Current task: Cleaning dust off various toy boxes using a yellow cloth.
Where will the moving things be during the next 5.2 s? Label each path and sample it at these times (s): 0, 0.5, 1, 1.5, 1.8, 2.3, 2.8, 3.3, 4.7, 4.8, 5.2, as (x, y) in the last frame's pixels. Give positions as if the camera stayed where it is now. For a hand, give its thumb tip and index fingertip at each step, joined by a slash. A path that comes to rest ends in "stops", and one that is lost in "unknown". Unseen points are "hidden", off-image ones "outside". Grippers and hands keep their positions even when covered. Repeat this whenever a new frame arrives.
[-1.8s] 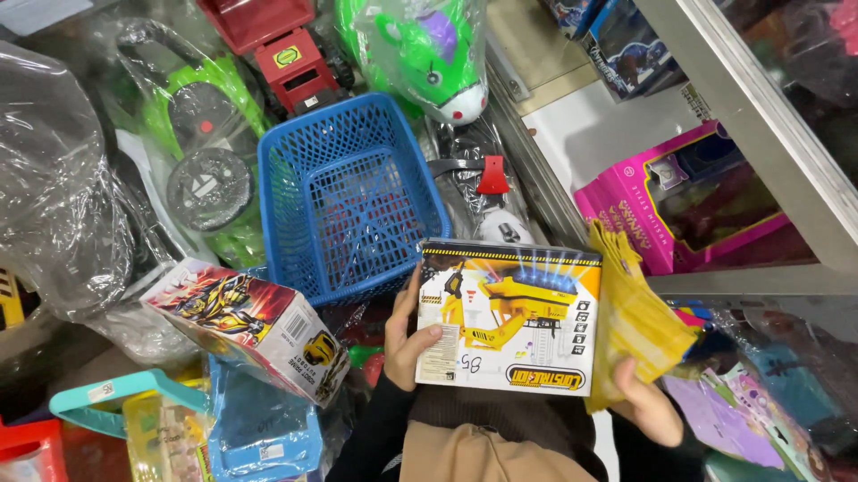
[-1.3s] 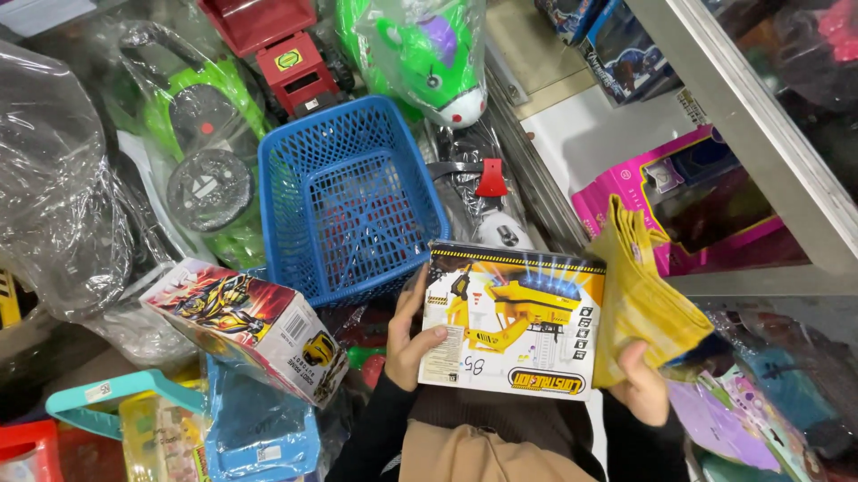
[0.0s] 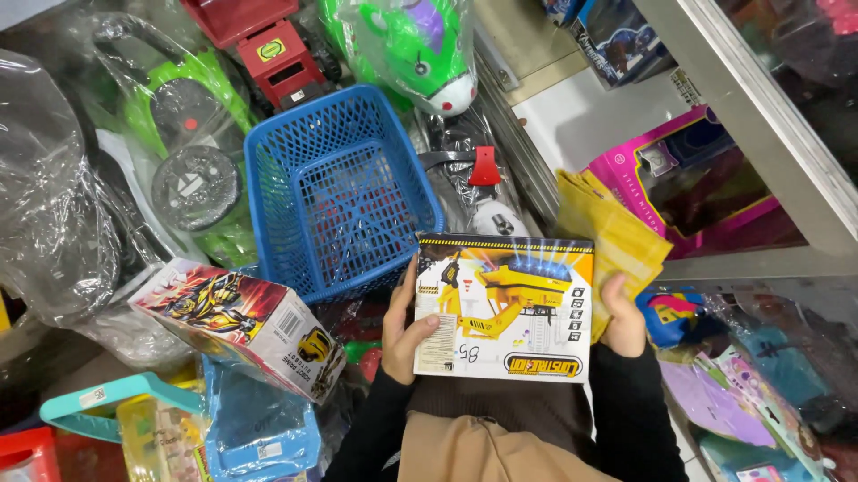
white and yellow construction toy box: (504, 309) (501, 298) (521, 293) (510, 258) (518, 273) (523, 277) (520, 272) (522, 273) (530, 269) stops
folded yellow cloth: (611, 241) (617, 300) (652, 211) (609, 264) (622, 206) (624, 221) (623, 221) (629, 230) (639, 236) (620, 303) (630, 249)
left hand: (443, 325)/(423, 259) (434, 296)/(377, 225) (445, 306)/(426, 244) (462, 320)/(442, 253) (456, 331)/(444, 259) (466, 340)/(447, 265) (462, 330)/(445, 257) (468, 333)/(450, 261) (475, 324)/(458, 255) (472, 319)/(452, 252) (478, 324)/(459, 251)
right hand: (626, 286)/(601, 263) (596, 330)/(592, 300) (644, 245)/(637, 223) (606, 294)/(578, 271) (611, 270)/(569, 258) (616, 283)/(560, 275) (610, 283)/(558, 271) (619, 285)/(569, 277) (630, 283)/(583, 268) (616, 323)/(579, 299) (624, 291)/(572, 275)

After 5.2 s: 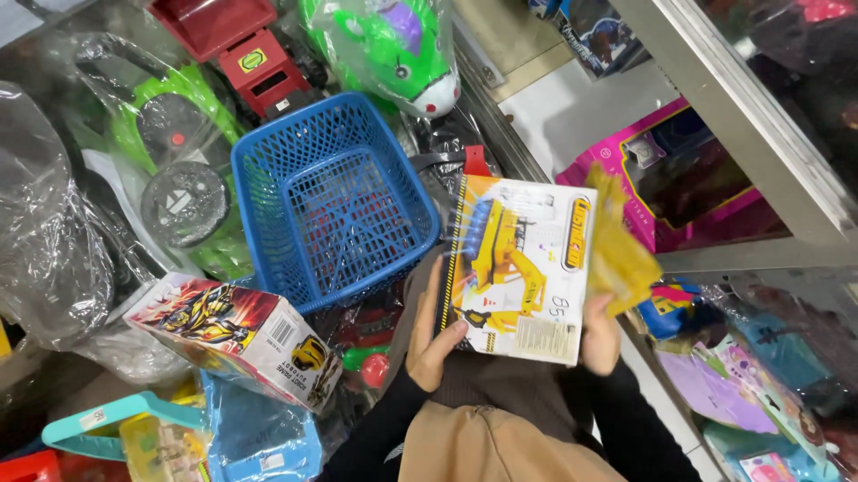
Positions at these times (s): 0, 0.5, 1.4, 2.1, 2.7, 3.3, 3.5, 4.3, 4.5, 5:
white and yellow construction toy box: (516, 269) (511, 270) (524, 283) (525, 284) (508, 298) (531, 328) (525, 315) (475, 302) (467, 300) (470, 297)
folded yellow cloth: (618, 248) (604, 312) (628, 229) (605, 312) (627, 248) (645, 266) (633, 260) (554, 209) (524, 244) (469, 295)
left hand: (467, 334)/(445, 261) (461, 329)/(441, 261) (469, 341)/(446, 270) (457, 333)/(438, 263) (411, 313)/(439, 254) (401, 340)/(393, 262) (444, 410)/(393, 274) (424, 358)/(384, 282) (435, 379)/(389, 286) (424, 380)/(384, 292)
right hand: (614, 290)/(563, 277) (610, 343)/(577, 308) (609, 302)/(573, 291) (592, 346)/(568, 311) (655, 269)/(631, 238) (666, 273)/(637, 250) (648, 261)/(611, 246) (546, 262)/(549, 209) (511, 300)/(484, 247) (484, 353)/(430, 309)

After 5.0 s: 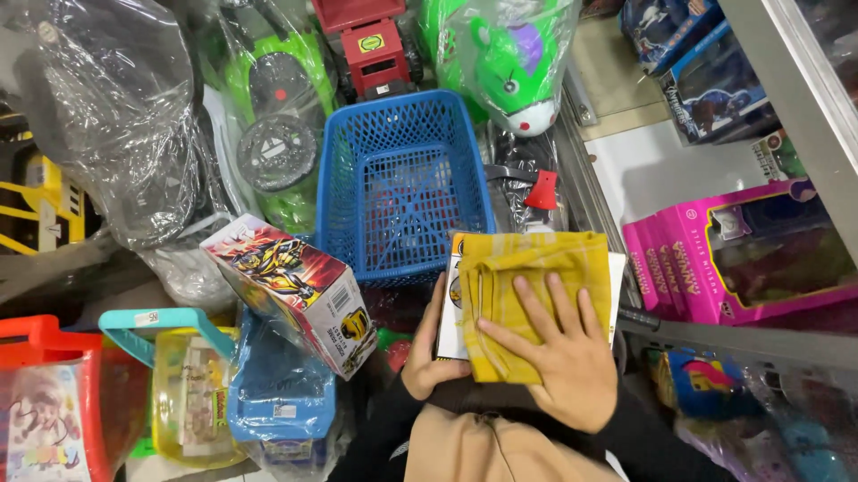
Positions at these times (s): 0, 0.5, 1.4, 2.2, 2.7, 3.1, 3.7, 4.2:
white and yellow construction toy box: (531, 305) (513, 307) (481, 306) (462, 309) (449, 304) (450, 299) (461, 297) (467, 303)
folded yellow cloth: (534, 303) (527, 276) (445, 305) (443, 247) (456, 306) (466, 294) (471, 321) (527, 244)
left hand: (467, 370)/(444, 276) (450, 377)/(423, 291) (425, 374)/(398, 303) (412, 378)/(385, 317) (400, 371)/(369, 305) (398, 366)/(372, 302) (400, 353)/(379, 295) (410, 359)/(390, 295)
right hand: (530, 363)/(495, 304) (511, 365)/(459, 320) (469, 353)/(411, 310) (446, 350)/(380, 317) (470, 351)/(426, 311) (471, 367)/(419, 334) (491, 380)/(439, 341) (498, 324)/(471, 279)

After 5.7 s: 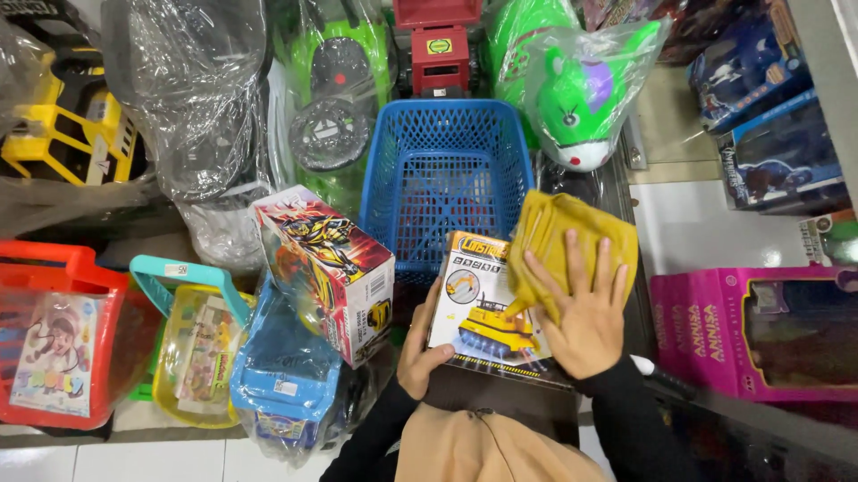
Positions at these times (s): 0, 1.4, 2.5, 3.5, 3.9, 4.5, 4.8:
white and yellow construction toy box: (513, 311) (514, 311) (492, 305) (488, 302) (500, 296) (495, 292) (492, 290)
folded yellow cloth: (572, 254) (560, 259) (553, 275) (550, 305) (488, 325) (478, 298) (485, 289)
left hand: (451, 351)/(438, 283) (444, 350)/(437, 282) (429, 343)/(418, 286) (422, 339)/(416, 286) (416, 337)/(418, 287) (418, 358)/(420, 298) (422, 348)/(413, 289)
right hand: (521, 326)/(508, 273) (518, 346)/(485, 296) (531, 336)/(509, 284) (545, 393)/(494, 349) (492, 388)/(450, 355) (467, 375)/(423, 336) (470, 347)/(439, 302)

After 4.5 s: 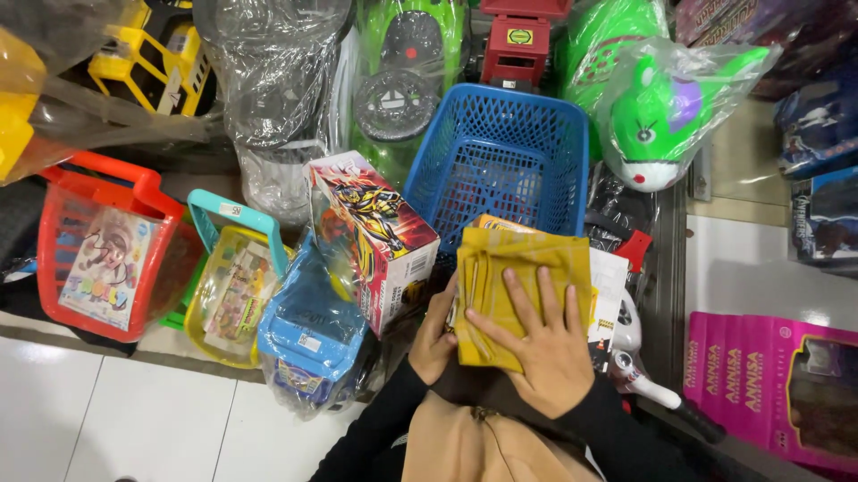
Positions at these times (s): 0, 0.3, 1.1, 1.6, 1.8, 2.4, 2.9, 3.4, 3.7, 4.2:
white and yellow construction toy box: (536, 295) (535, 292) (533, 308) (517, 315) (525, 304) (521, 310) (535, 314) (533, 314) (539, 316) (543, 310)
folded yellow cloth: (523, 297) (531, 290) (493, 282) (534, 264) (507, 301) (579, 280) (541, 333) (583, 324) (550, 348) (594, 332)
left hand: (448, 342)/(457, 284) (455, 333)/(453, 274) (451, 341)/(453, 284) (440, 342)/(446, 284) (438, 338)/(437, 278) (437, 337)/(435, 279) (448, 338)/(445, 278) (446, 340)/(443, 277) (447, 341)/(444, 277) (454, 339)/(459, 281)
right hand: (495, 370)/(462, 323) (503, 344)/(483, 293) (493, 320)/(468, 273) (503, 341)/(473, 297) (507, 355)/(478, 303) (536, 345)/(521, 293) (548, 375)/(521, 318) (561, 395)/(523, 338) (563, 407)/(523, 354) (557, 402)/(535, 344)

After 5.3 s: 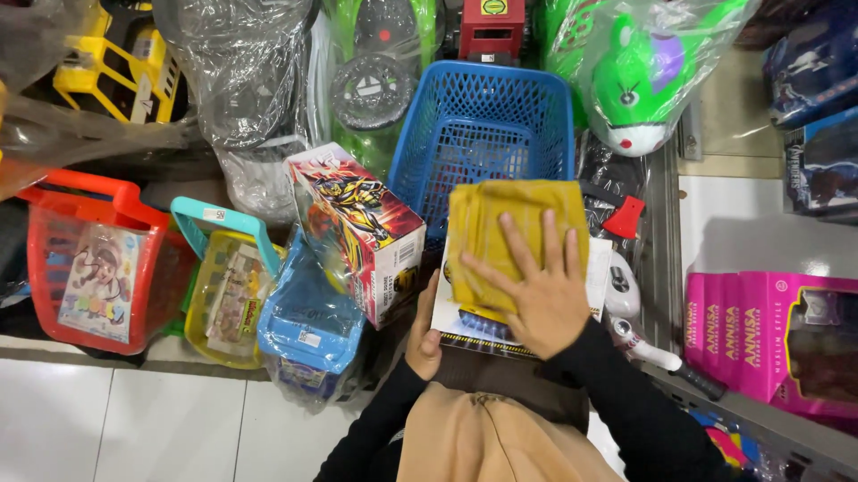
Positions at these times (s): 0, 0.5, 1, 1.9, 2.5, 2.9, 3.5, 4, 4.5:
folded yellow cloth: (517, 246) (524, 297) (594, 295) (581, 261) (507, 242) (528, 275) (542, 339) (603, 282) (557, 295)
right hand: (496, 308)/(464, 256) (531, 346)/(504, 295) (554, 378)/(528, 326) (545, 304)/(535, 252) (493, 325)/(444, 285) (498, 350)/(462, 301) (546, 396)/(507, 340) (541, 365)/(520, 314) (531, 342)/(523, 288)

